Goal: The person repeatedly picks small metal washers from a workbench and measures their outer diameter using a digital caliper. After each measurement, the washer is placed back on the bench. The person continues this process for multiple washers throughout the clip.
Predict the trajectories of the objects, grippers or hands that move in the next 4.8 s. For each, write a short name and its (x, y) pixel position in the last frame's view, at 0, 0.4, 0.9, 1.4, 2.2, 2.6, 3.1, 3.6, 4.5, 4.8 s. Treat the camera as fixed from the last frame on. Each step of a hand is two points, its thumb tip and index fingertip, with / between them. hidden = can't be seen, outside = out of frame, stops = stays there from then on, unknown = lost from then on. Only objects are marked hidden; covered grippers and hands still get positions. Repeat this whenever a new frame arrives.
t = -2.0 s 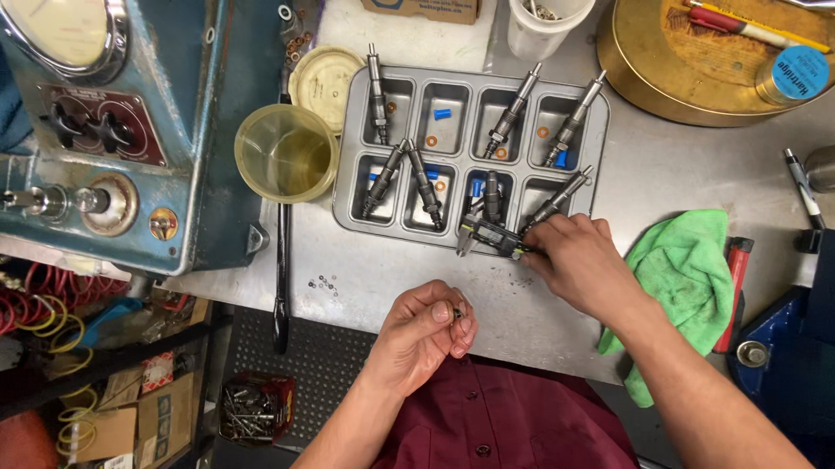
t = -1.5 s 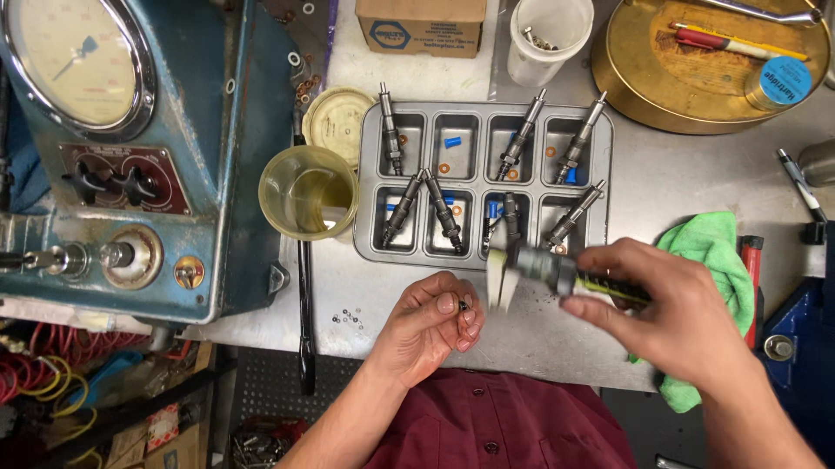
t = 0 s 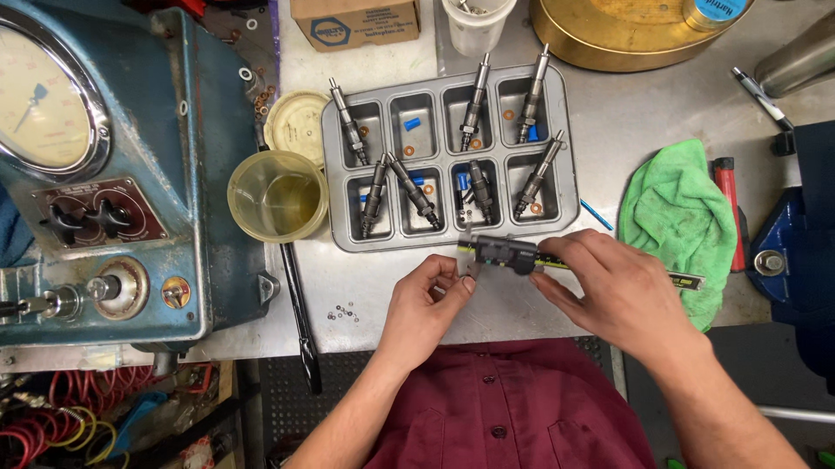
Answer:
digital caliper: (538, 259) (590, 266) (587, 278) (576, 271) (601, 258) (593, 284) (589, 249) (540, 259) (542, 252) (542, 243)
left hand: (468, 282)/(460, 284) (475, 283)/(477, 275) (475, 284)/(477, 278) (493, 302)/(504, 300) (536, 296)/(552, 304) (545, 298)/(554, 311) (546, 304)/(546, 297) (480, 277)/(481, 271) (429, 283)/(419, 263) (424, 262)/(412, 245)
right hand: (536, 274)/(547, 250) (585, 287)/(599, 263) (581, 296)/(590, 275) (574, 296)/(580, 272) (568, 311)/(568, 290) (562, 307)/(560, 293) (556, 294)/(557, 286) (543, 273)/(547, 262) (541, 266)/(543, 263) (546, 262)/(546, 261)

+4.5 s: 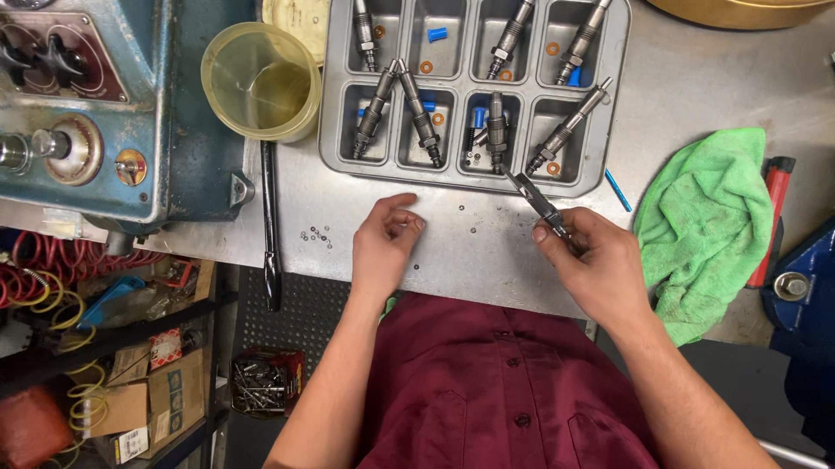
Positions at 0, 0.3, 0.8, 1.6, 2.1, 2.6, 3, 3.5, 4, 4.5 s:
digital caliper: (551, 215) (554, 205) (568, 201) (585, 212) (598, 214) (599, 210) (600, 207) (567, 203) (580, 218) (564, 210)
left hand: (419, 224)/(412, 201) (418, 200)/(409, 180) (370, 184)/(373, 159) (415, 215)/(425, 199) (457, 211)/(457, 200) (452, 213)/(453, 200) (420, 195)/(435, 179) (362, 211)/(359, 196) (408, 192)/(407, 190) (351, 187)/(343, 192)
right hand: (545, 232)/(548, 230) (551, 230)/(551, 228) (560, 224)/(561, 226) (576, 236)/(582, 247) (589, 240)/(594, 252) (591, 233)/(597, 249) (591, 231)/(594, 242) (561, 228)/(578, 250) (574, 241)/(577, 248) (561, 231)/(564, 234)

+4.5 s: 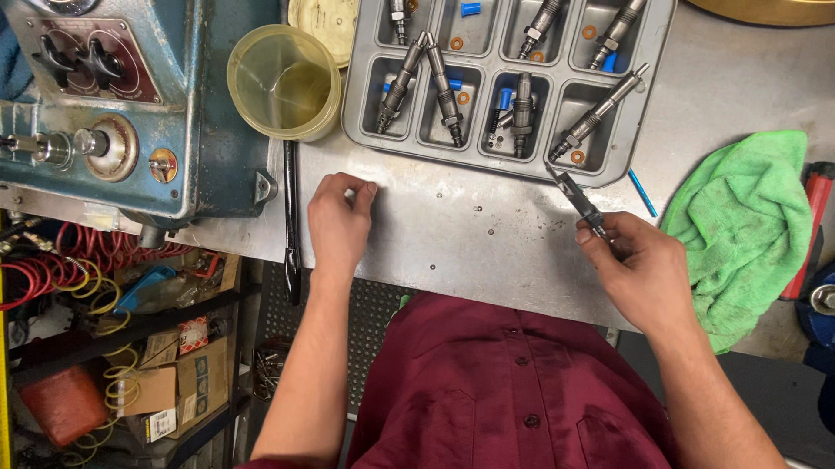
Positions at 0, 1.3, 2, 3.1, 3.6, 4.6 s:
digital caliper: (587, 212) (591, 229) (596, 230) (569, 247) (547, 287) (555, 322)
small metal washer: (478, 208) hidden hidden hidden (478, 306) (481, 385)
left hand: (371, 186)/(364, 190) (480, 209)/(476, 208) (476, 211)/(477, 213) (462, 297)/(466, 302) (472, 307)/(477, 304) (469, 368)/(489, 371)
right hand: (583, 235)/(586, 238) (590, 254)/(601, 231) (592, 254)/(603, 234) (566, 268)/(577, 248) (547, 315)/(555, 283) (555, 350)/(562, 304)

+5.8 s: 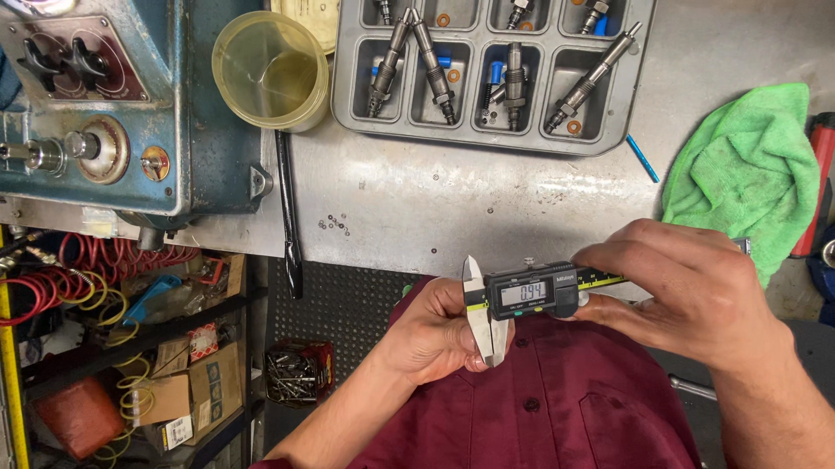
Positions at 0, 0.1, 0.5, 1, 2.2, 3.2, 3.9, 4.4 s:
digital caliper: (569, 285) (573, 273) (575, 255) (576, 260) (553, 221) (583, 240) (572, 245) (564, 240)
small metal washer: (492, 360) (492, 341) (496, 312) (489, 312) (479, 247) (498, 274) hidden hidden
left hand: (474, 341)/(494, 338) (480, 324)/(493, 327) (488, 293)/(497, 295) (483, 293)/(485, 301) (480, 255)/(480, 253) (499, 282)/(494, 275) (502, 263)/(492, 264) (490, 252)/(491, 263)
right hand: (568, 309)/(580, 262) (577, 295)/(590, 253) (575, 276)/(586, 235) (575, 280)/(592, 244) (553, 235)/(569, 217) (579, 257)/(592, 230) (567, 256)/(587, 236) (554, 259)/(593, 245)

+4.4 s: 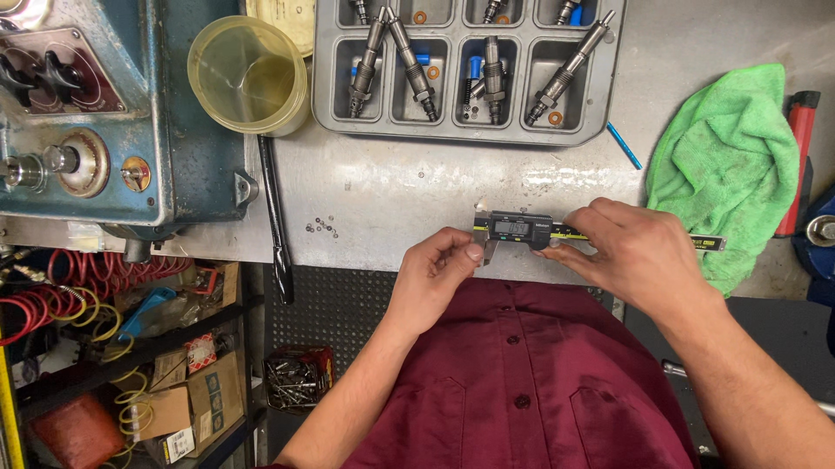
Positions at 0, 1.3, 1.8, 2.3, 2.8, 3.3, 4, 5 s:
digital caliper: (551, 232) (548, 224) (526, 251) (527, 260) (532, 262) (535, 267) stops
small metal washer: hidden hidden (458, 291) (458, 307) (464, 311) (468, 318) (470, 326) (473, 326)
left hand: (477, 247)/(479, 258) (417, 247)/(413, 261) (454, 267)/(462, 269) (456, 281)/(461, 284) (461, 285)/(460, 294) (462, 288)/(466, 297) (463, 298)/(480, 292) (468, 305)/(484, 294)
right hand: (542, 252)/(580, 236) (543, 244)/(559, 218) (525, 272)/(522, 242) (531, 286)/(535, 251) (535, 288)/(542, 249) (538, 294)/(541, 253) (544, 293)/(539, 256) (543, 297)/(544, 259)

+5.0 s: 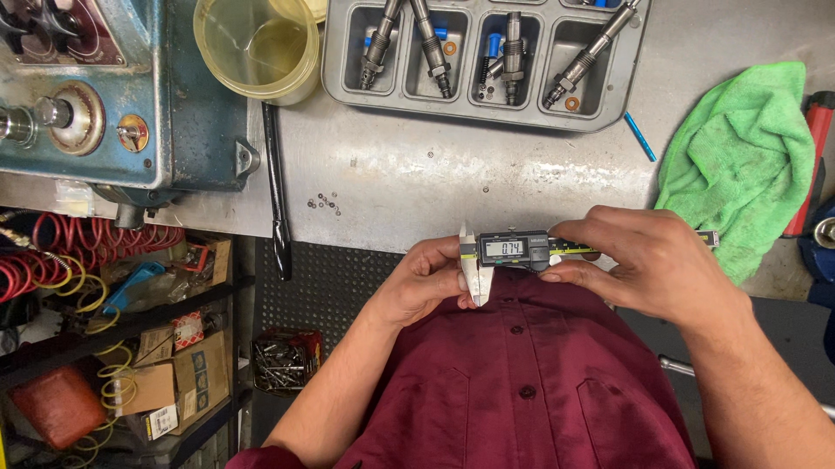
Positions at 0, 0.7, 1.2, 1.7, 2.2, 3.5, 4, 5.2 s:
digital caliper: (545, 248) (540, 240) (562, 212) (562, 226) (568, 225) (563, 217) (523, 209) (486, 202)
small metal washer: (476, 301) (472, 297) (466, 234) (476, 248) (488, 265) hidden (431, 220) hidden
left hand: (471, 281)/(487, 272) (465, 265)/(494, 258) (462, 228)/(459, 239) (478, 235)/(465, 250) (486, 236)/(478, 250) (463, 223)/(456, 227) (401, 214)/(408, 219) (408, 206)/(411, 204)
right hand: (548, 276)/(551, 238) (545, 264)/(547, 228) (559, 236)/(570, 200) (554, 239)/(576, 211) (563, 245)/(582, 213) (556, 237)/(569, 209) (515, 227)/(525, 202) (480, 221)/(491, 196)

